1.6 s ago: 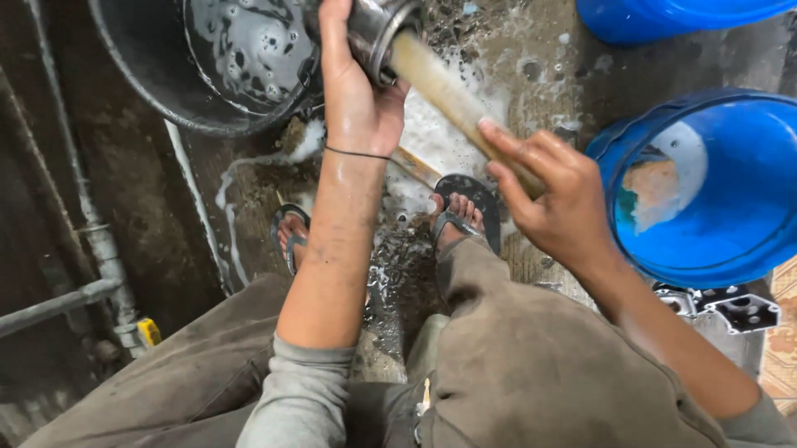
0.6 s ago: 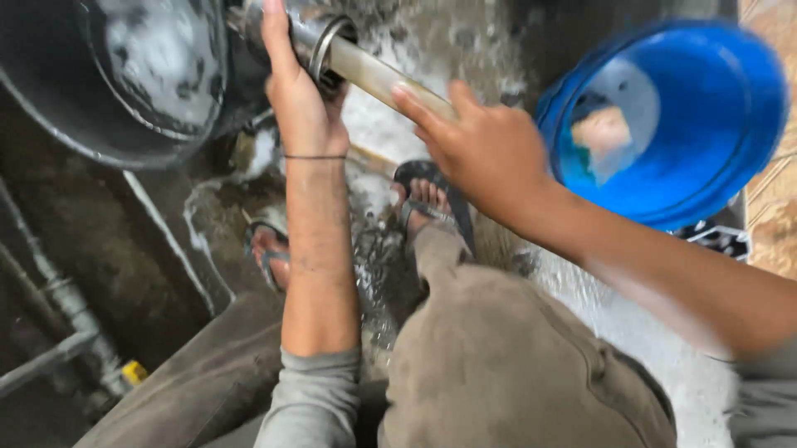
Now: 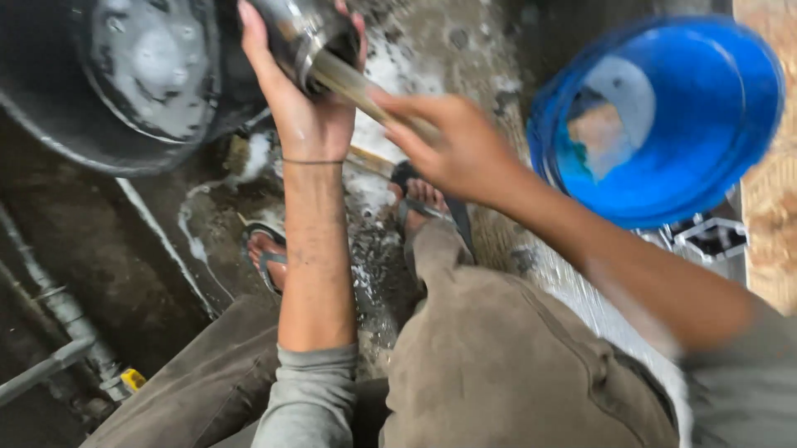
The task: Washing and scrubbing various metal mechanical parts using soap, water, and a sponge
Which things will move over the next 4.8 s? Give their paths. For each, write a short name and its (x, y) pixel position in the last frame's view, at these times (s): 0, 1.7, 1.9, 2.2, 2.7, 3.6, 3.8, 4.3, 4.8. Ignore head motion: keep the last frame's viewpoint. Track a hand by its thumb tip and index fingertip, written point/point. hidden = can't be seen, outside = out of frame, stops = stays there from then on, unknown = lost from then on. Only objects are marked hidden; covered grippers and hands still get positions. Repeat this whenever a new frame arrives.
dark metal cylindrical housing: (305, 37) (282, 41) (309, 43) (338, 45) (286, 50) (171, 60) (129, 104) (57, 246) (125, 250)
wooden-handled wire brush: (367, 96) (477, 115) (459, 131) (429, 80) (372, 69) (406, 90) (419, 75) (365, 99) (365, 99)
left hand: (247, 17)/outside (199, 15)/outside unknown
right hand: (404, 141)/(385, 104) (517, 165)/(496, 125) (501, 180)/(480, 131) (448, 125)/(434, 82) (414, 116)/(389, 72) (451, 156)/(437, 113) (449, 117)/(444, 75) (163, 52)/(143, 43) (86, 125)/(119, 139)

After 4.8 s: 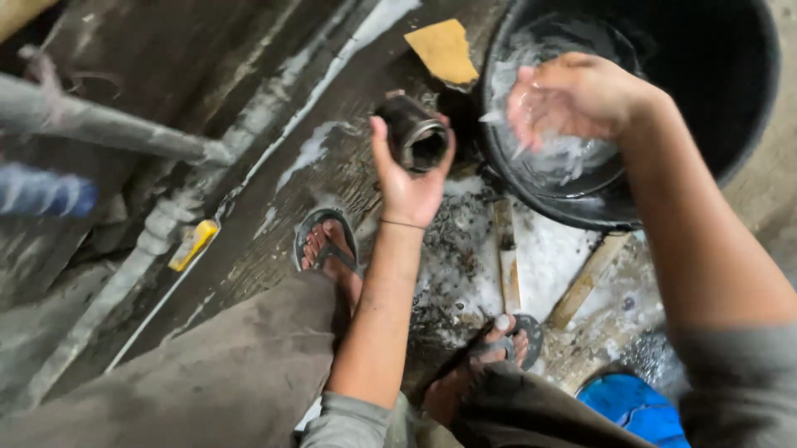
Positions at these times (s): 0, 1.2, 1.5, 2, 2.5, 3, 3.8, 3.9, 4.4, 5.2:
dark metal cylindrical housing: (413, 132) (414, 149) (423, 154) (436, 163) (457, 186) (580, 254) (655, 330) (676, 329) (617, 278) (624, 268)
yellow sponge: outside outside outside outside outside outside outside outside outside (708, 355)
left hand: (375, 117)/(412, 101) (390, 138)/(417, 128) (453, 173)/(420, 148) (457, 192)/(436, 130) (470, 215)/(474, 155) (564, 243)/(591, 235) (650, 302)/(662, 312) (670, 304)/(687, 320) (620, 266)/(619, 263) (612, 246)/(617, 258)
right hand: (532, 80)/(519, 105) (597, 69)/(590, 81) (538, 88)/(510, 127) (583, 76)/(574, 88) (678, 128)/(658, 140) (638, 437)/(638, 420) outside (705, 439)/(762, 442) (704, 336)/(733, 321) (637, 348)/(645, 329)

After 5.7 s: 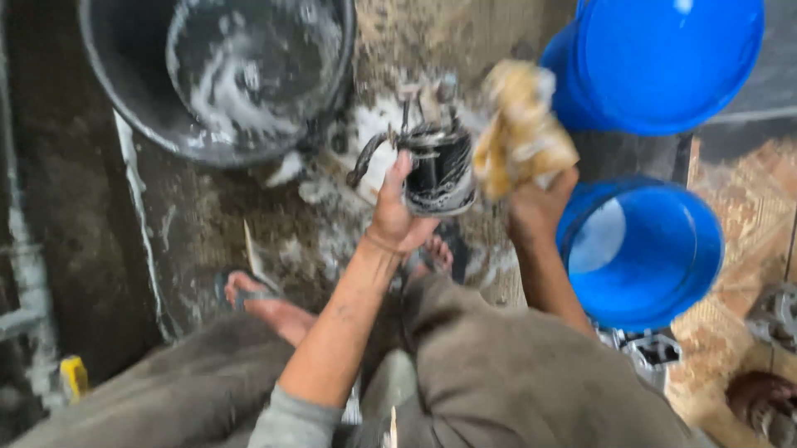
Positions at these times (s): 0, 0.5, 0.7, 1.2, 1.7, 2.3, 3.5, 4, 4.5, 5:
dark metal cylindrical housing: (436, 169) (422, 172) (437, 191) (429, 174) (410, 179) (401, 190) (391, 166) (325, 176) (102, 276) (179, 230)
yellow sponge: (523, 131) (466, 204) (478, 162) (508, 145) (452, 161) (444, 177) (747, 231) (611, 255) hidden hidden
left hand: (407, 161)/(437, 143) (421, 164)/(437, 161) (419, 168)/(438, 170) (389, 148)/(437, 145) (401, 164)/(418, 165) (375, 164)/(412, 160) (342, 154)/(432, 135) (266, 176)/(356, 133) (52, 325)/(76, 261) (148, 252)/(163, 222)
right hand: (520, 184)/(552, 156) (463, 227)/(470, 202) (483, 208)/(485, 185) (502, 195)/(511, 166) (450, 212)/(463, 184) (443, 212)/(449, 194) (723, 235)/(738, 195) (630, 212)/(644, 169) (320, 68)/(304, 58) (127, 141)/(147, 165)

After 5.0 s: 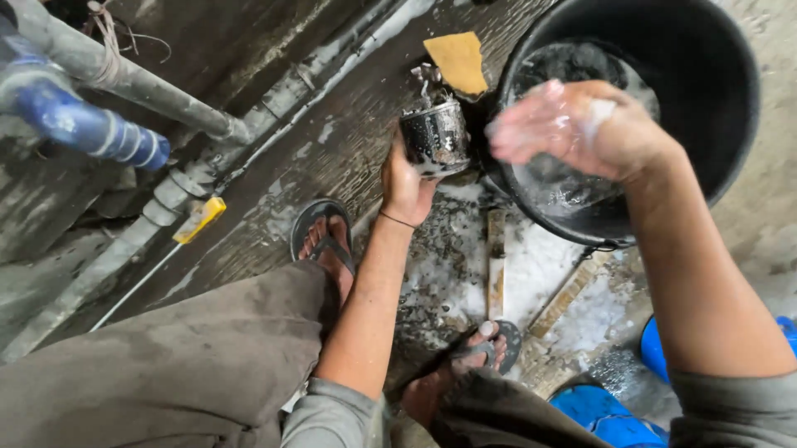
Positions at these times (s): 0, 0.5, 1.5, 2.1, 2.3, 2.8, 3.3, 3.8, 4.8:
dark metal cylindrical housing: (435, 137) (442, 140) (428, 157) (441, 146) (444, 148) (442, 155) (438, 160) (447, 166) (423, 144)
left hand: (397, 124)/(430, 119) (421, 131)/(439, 127) (438, 170)/(443, 136) (462, 170)/(437, 125) (465, 172)/(440, 124) (460, 180)/(442, 121) (462, 186)/(441, 123) (465, 189)/(448, 128) (449, 172)/(419, 107)
right hand: (565, 84)/(542, 106) (615, 86)/(610, 97) (540, 87)/(509, 100) (567, 62)/(549, 99) (579, 44)/(547, 73) (539, 89)/(534, 117) (606, 73)/(600, 90) (564, 53)/(535, 85) (618, 50)/(608, 51)

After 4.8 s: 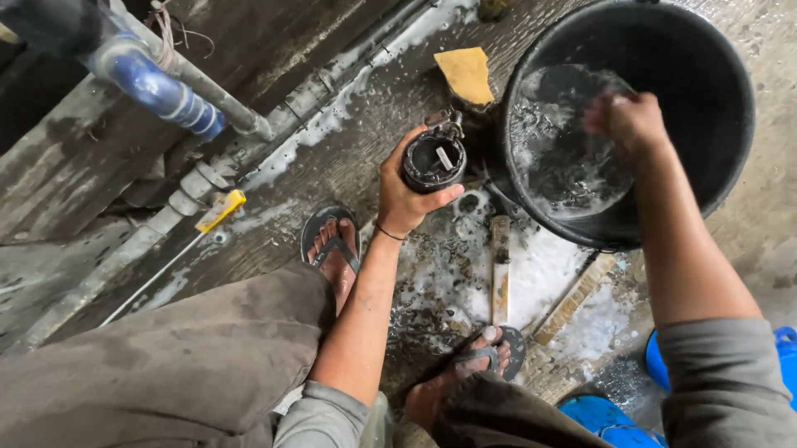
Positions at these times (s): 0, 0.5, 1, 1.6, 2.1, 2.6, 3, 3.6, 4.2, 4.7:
dark metal cylindrical housing: (433, 162) (436, 151) (437, 142) (430, 139) (429, 148) (652, 205) outside outside outside outside
left hand: (456, 190)/(431, 128) (390, 136)/(443, 120) (403, 135)/(442, 122) (386, 135)/(451, 118) (393, 149)/(448, 138) (618, 156)/(711, 206) outside outside outside (595, 418)/(594, 406)
right hand: (611, 93)/(602, 93) (523, 115)/(490, 136) (552, 107)/(535, 137) (584, 107)/(570, 112) (532, 82)/(501, 99) (792, 289)/(759, 270) outside outside outside outside

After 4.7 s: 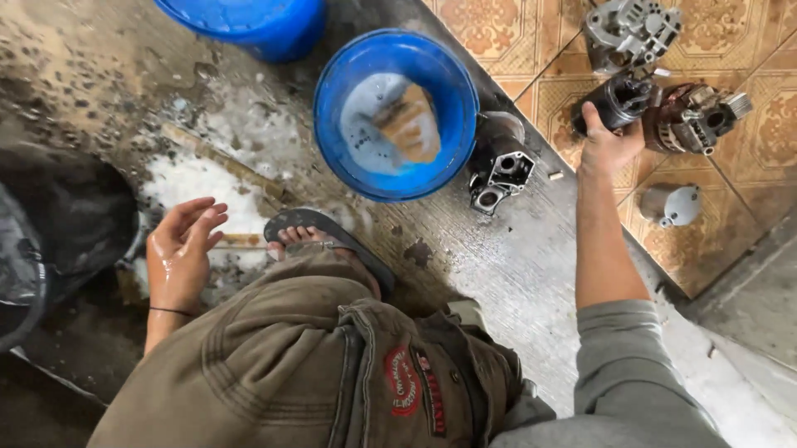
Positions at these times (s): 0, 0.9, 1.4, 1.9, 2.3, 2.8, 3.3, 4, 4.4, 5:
dark metal cylindrical housing: (613, 103) (562, 105) (562, 105) (562, 105) (562, 105) (562, 105) (562, 105) (562, 105) (562, 105) hidden
yellow sponge: (408, 123) (408, 123) (408, 123) (408, 123) (385, 101) (382, 100) (257, 110) (197, 178) (161, 209) (190, 173)
small metal cover cap: (487, 199) (489, 188) (489, 207) (227, 184) (169, 188) (175, 198) (171, 199) (168, 213) (145, 241) (172, 225)
left hand: (214, 221)/(216, 205) (237, 202)/(235, 190) (224, 194)/(223, 178) (194, 196)/(236, 158) (114, 189)/(149, 149) (115, 219)/(148, 167) (155, 211)/(165, 190) (153, 227)/(158, 218) (135, 239)/(136, 225) (154, 231)/(164, 214)
right hand: (591, 107)/(617, 100) (464, 180)/(526, 169) (492, 203)/(489, 187) (239, 181)/(211, 153) (384, 111)/(372, 86) (379, 138)/(365, 92) (265, 160)/(207, 79) (207, 198)/(180, 190) (179, 233)/(145, 221) (205, 188)/(191, 187)

